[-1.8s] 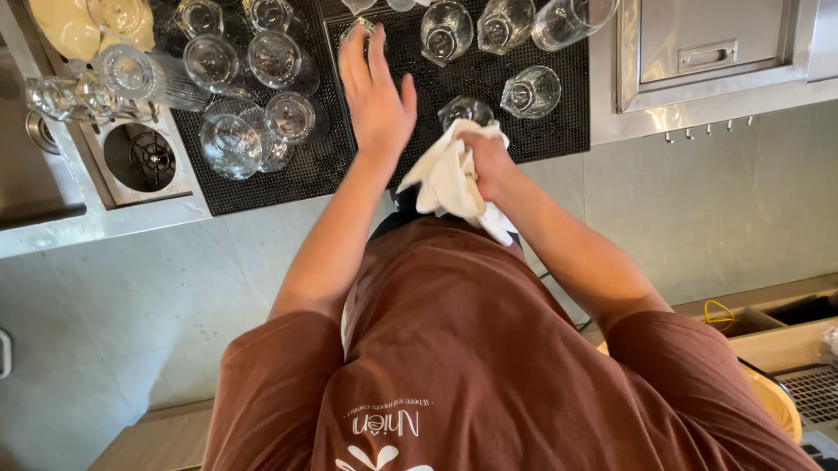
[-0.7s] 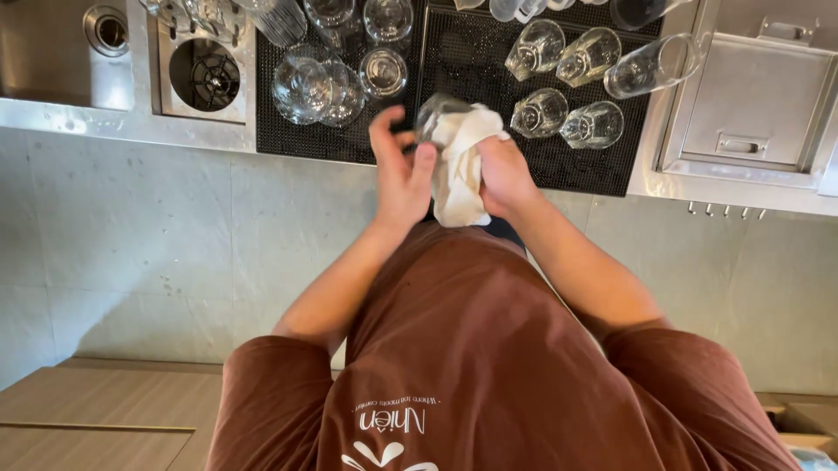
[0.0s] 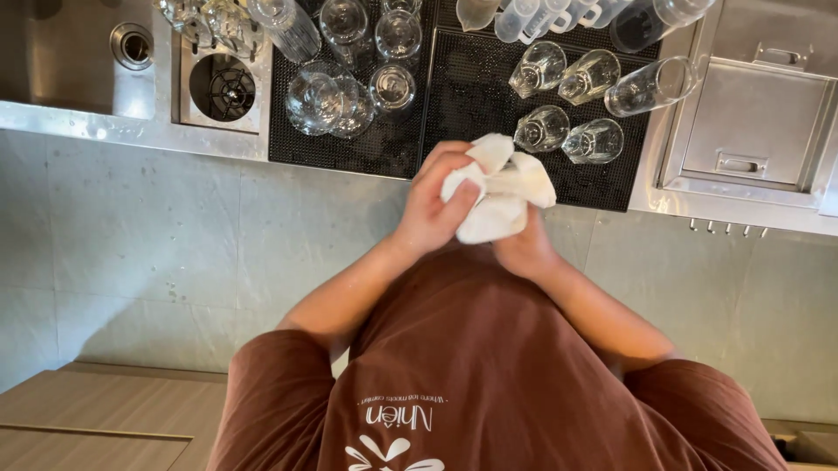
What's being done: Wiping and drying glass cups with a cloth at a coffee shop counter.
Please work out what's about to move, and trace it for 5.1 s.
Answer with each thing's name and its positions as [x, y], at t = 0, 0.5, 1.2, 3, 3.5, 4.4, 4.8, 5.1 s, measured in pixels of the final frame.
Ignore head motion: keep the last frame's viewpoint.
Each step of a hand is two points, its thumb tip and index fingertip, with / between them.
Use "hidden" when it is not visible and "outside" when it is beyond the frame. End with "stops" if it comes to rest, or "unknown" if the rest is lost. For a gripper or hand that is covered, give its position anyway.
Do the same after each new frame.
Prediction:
white cloth: [500, 191] [527, 168] [518, 157] [525, 225] [449, 202] [559, 187] [525, 205] [537, 193]
short faceted glass: [477, 177] [513, 190] [475, 232] [507, 73] stops
left hand: [470, 183]/[475, 160] [449, 208]/[452, 200] [458, 197]/[456, 179] unknown
right hand: [481, 216]/[469, 195] [526, 218]/[528, 192] [476, 216]/[477, 194] [497, 265]/[494, 226] [441, 228]/[428, 187] [556, 189]/[547, 180] [487, 240]/[491, 205] [554, 189]/[531, 181]

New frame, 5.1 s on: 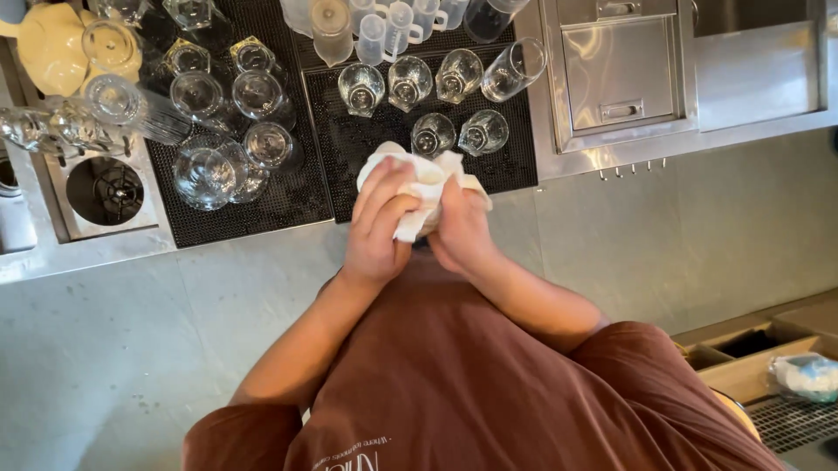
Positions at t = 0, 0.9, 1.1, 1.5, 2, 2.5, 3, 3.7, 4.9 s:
white cloth: [422, 187] [436, 181] [419, 186] [452, 205] [475, 229] [438, 217] [319, 195] [304, 197] [342, 192]
short faceted glass: hidden [375, 214] [417, 245] [417, 230] [392, 149] [346, 148] stops
tall clear glass: [268, 147] [268, 147] [268, 147] [268, 147] [268, 147] [268, 147] [261, 200] [243, 199] [304, 191]
left hand: [424, 220]/[414, 204] [352, 204]/[349, 196] [410, 221]/[403, 206] [428, 258]/[413, 194] [411, 172]/[380, 134] [315, 144]/[235, 124] [232, 196]/[250, 177] [233, 187]/[221, 172] [286, 178]/[280, 156]
right hand: [443, 175]/[421, 175] [422, 230]/[419, 213] [428, 224]/[428, 211] [463, 202]/[453, 199] [502, 264]/[491, 221] [472, 249]/[453, 233] [363, 207]/[318, 167] [341, 192]/[318, 160] [394, 219]/[351, 193]

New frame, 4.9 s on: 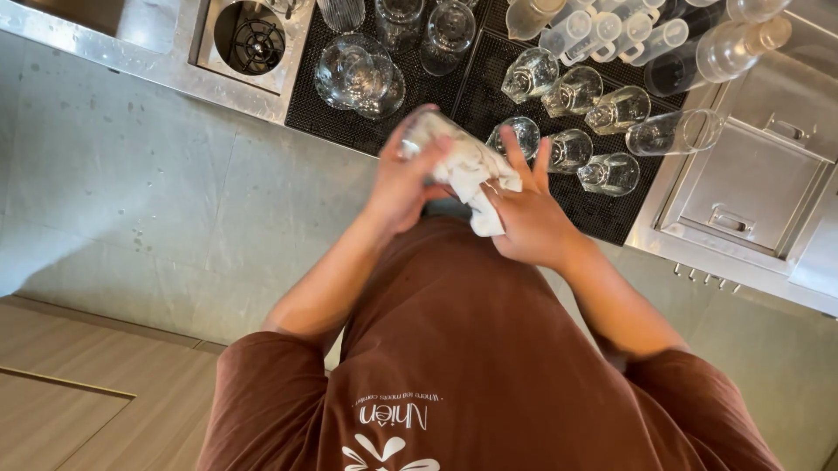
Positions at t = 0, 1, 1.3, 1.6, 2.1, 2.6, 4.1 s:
white cloth: [469, 170] [483, 168] [475, 161] [473, 168] [545, 135] [474, 192] [542, 156]
tall clear glass: [452, 153] [459, 146] [486, 157] [480, 155] [455, 152] [478, 170] [494, 190]
left hand: [434, 132]/[432, 108] [443, 126]/[440, 110] [472, 146]/[463, 107] [458, 138]/[453, 110] [425, 124]/[444, 128] [472, 190]/[455, 96] [453, 122]/[504, 113]
right hand: [499, 219]/[478, 176] [518, 229]/[506, 173] [506, 215]/[485, 167] [513, 219]/[491, 173] [568, 179]/[601, 124] [474, 175]/[466, 155] [554, 139]/[539, 129]

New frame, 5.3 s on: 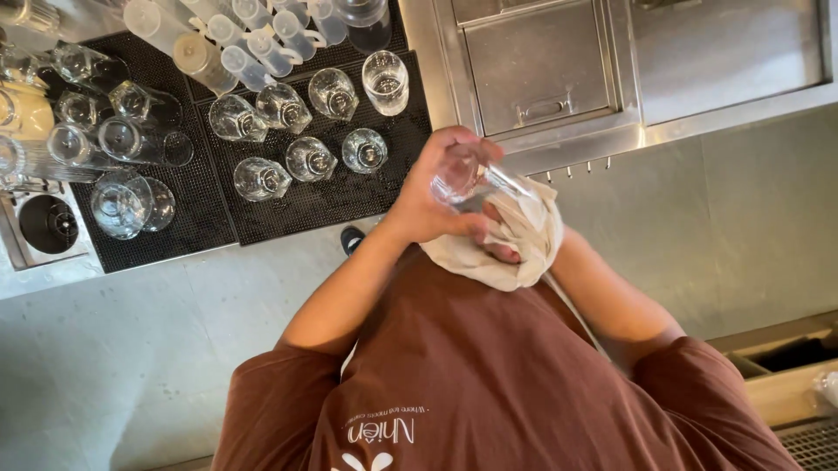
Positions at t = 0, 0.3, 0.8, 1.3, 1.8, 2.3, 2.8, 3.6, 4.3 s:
white cloth: [508, 238] [555, 188] [558, 118] [493, 51] [475, 46] [443, 42] [329, 222] [292, 266] [251, 218]
tall clear glass: [482, 190] [511, 174] [499, 77] [448, 34] [434, 39] [387, 53] [295, 107] stops
tall clear glass: [141, 141] [141, 141] [141, 141] [141, 141] [141, 141] [141, 141] [141, 141] [173, 170] [197, 193]
tall clear glass: [385, 82] [385, 82] [385, 82] [400, 44] [384, 36] [301, 96] stops
left hand: [480, 214]/[466, 131] [490, 209]/[507, 149] [457, 108]/[444, 46] [408, 73]/[394, 15] [402, 67]/[380, 1] [360, 162]/[317, 137] [318, 236]/[303, 210] [228, 159]/[186, 107] [155, 208]/[134, 176]
right hand: [493, 217]/[498, 164] [552, 180]/[535, 155] [535, 76]/[537, 72] [464, 17]/[477, 3] [452, 24]/[462, 7] [440, 17]/[431, 3] [342, 228]/[316, 185] [290, 245]/[290, 234] [255, 221]/[235, 193]

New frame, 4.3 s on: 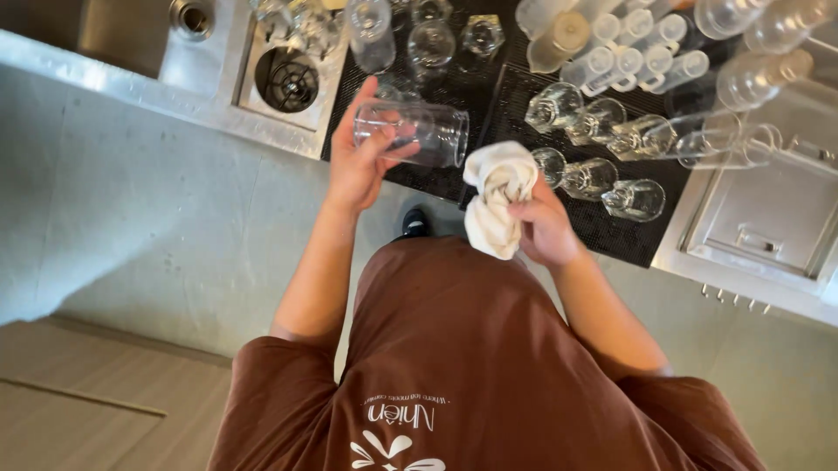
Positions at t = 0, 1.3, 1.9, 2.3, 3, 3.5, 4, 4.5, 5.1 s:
white cloth: [498, 196] [486, 200] [514, 177] [478, 188] [469, 150] [457, 136] [498, 131] [456, 145] [471, 179]
tall clear glass: [412, 133] [435, 166] [459, 158] [455, 168] [453, 144] [470, 135] [418, 124] [443, 136] [461, 139]
left hand: [390, 129]/[371, 81] [408, 164]/[407, 136] [440, 156]/[416, 114] [447, 161]/[432, 112] [438, 144]/[409, 93] [459, 139]/[439, 97] [386, 110]/[394, 109] [419, 112]/[422, 110] [458, 148]/[433, 90]
right hand: [506, 203]/[492, 164] [510, 202]/[495, 161] [547, 158]/[523, 154] [510, 218]/[484, 194] [503, 162]/[518, 149] [503, 188]/[488, 152] [629, 159]/[627, 145] [492, 191]/[489, 140] [496, 208]/[473, 169]

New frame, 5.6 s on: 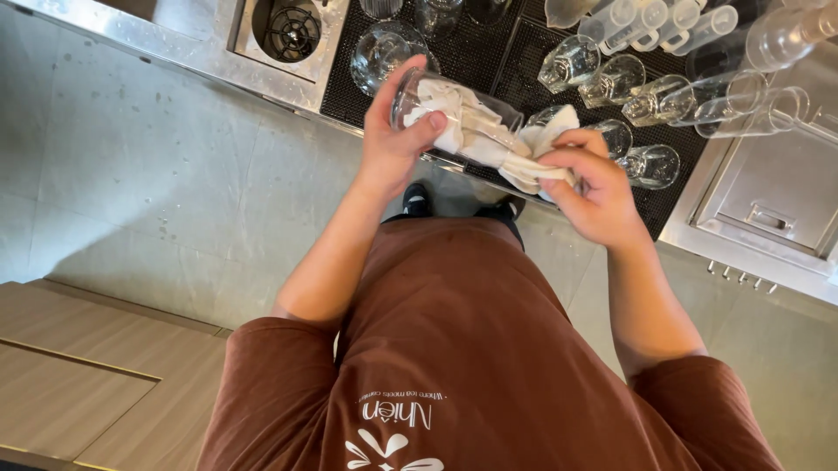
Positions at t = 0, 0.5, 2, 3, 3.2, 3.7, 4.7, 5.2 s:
white cloth: [487, 136] [466, 168] [456, 160] [483, 143] [488, 202] [559, 186] [676, 204] [765, 211]
tall clear glass: [457, 119] [459, 120] [432, 135] [432, 110] [456, 136] [489, 197] [677, 173] [706, 173]
left hand: [442, 119]/[419, 59] [439, 129]/[439, 58] [425, 106]/[450, 83] [418, 90]/[413, 72] [458, 165]/[446, 79] [476, 221]/[509, 163] [616, 179]/[663, 155] [647, 163]/[669, 118]
right hand: [538, 187]/[537, 161] [484, 209]/[470, 123] [452, 111]/[453, 76] [461, 127]/[487, 87] [483, 156]/[491, 117] [538, 209]/[537, 182] [694, 175]/[695, 187] [762, 191]/[765, 179]

